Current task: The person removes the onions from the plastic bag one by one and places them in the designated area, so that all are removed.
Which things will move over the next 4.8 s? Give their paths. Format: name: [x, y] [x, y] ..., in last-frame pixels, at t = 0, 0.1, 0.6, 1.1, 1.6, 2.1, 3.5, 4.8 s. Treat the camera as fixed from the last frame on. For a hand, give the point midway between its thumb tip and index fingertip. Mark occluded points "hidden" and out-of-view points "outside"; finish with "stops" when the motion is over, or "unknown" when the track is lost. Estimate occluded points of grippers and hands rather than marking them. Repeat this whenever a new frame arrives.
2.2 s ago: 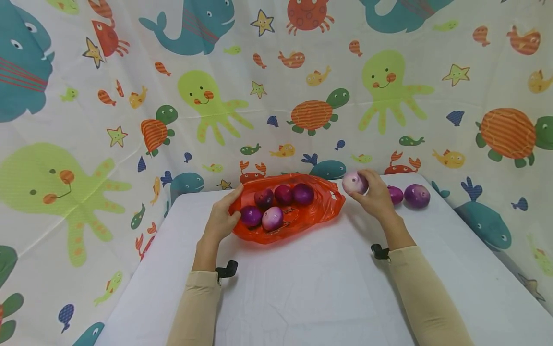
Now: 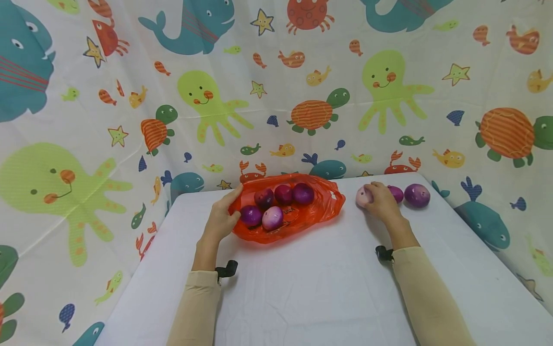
right hand: [361, 195] [361, 195] [361, 195] [360, 195] [349, 185] [335, 184] [290, 202] [262, 219]

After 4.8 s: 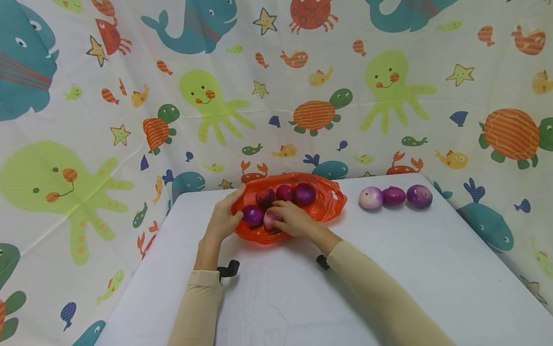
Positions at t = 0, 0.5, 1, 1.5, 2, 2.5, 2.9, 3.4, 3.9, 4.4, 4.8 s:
pale pink-purple onion: [273, 220] [274, 220] [278, 211] [286, 203] [298, 201] [306, 193] [317, 188] [333, 183] [349, 184] [349, 190] [351, 193]
right hand: [263, 219] [264, 220] [269, 213] [279, 207] [291, 204] [301, 197] [311, 190] [327, 184] [342, 183] [344, 189] [344, 195]

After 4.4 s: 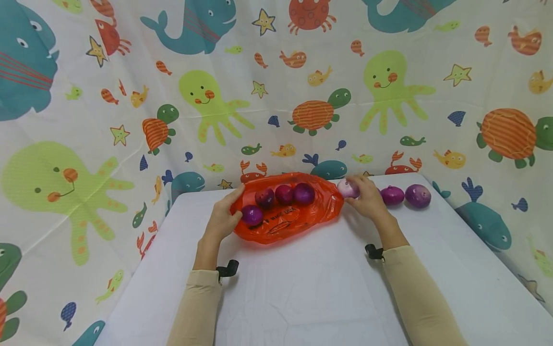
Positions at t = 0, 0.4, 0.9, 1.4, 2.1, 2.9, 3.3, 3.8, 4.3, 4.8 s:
right hand: [342, 189] [343, 194] [343, 197] [342, 198] [342, 199] [337, 186] [325, 187] [310, 192] [297, 198] [293, 197]

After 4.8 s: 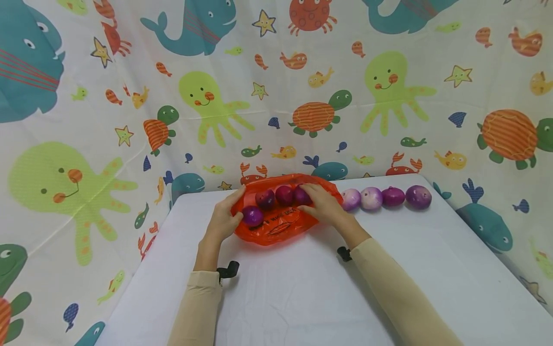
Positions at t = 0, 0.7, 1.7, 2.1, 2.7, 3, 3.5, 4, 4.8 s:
large deep purple onion: [302, 194] [302, 195] [302, 197] [302, 198] [301, 199] [301, 199] [307, 196] [319, 191] [346, 190]
right hand: [294, 198] [291, 201] [291, 203] [293, 203] [292, 202] [292, 201] [300, 196] [313, 188] [342, 188]

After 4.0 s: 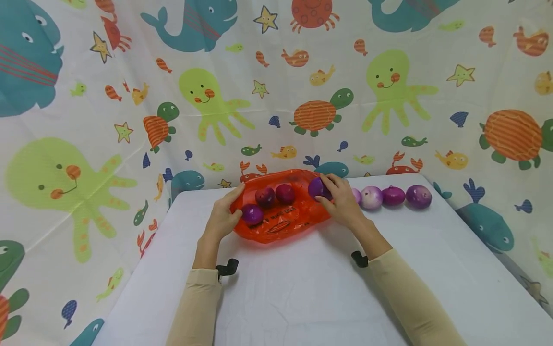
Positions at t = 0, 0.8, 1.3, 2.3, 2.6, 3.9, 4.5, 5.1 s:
large deep purple onion: [320, 189] [347, 189] [365, 190] [387, 197] [398, 201] [429, 216] stops
right hand: [314, 187] [343, 187] [361, 187] [382, 192] [393, 196] [426, 212] [432, 212] [432, 211]

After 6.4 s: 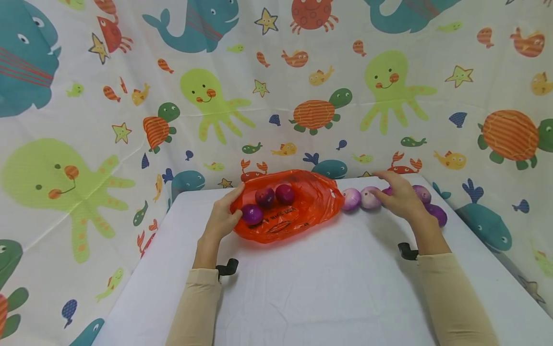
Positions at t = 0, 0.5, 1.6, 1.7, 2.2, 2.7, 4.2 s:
right hand: [368, 183] [344, 187] [304, 196] [301, 196] [290, 197] [283, 195] [276, 200]

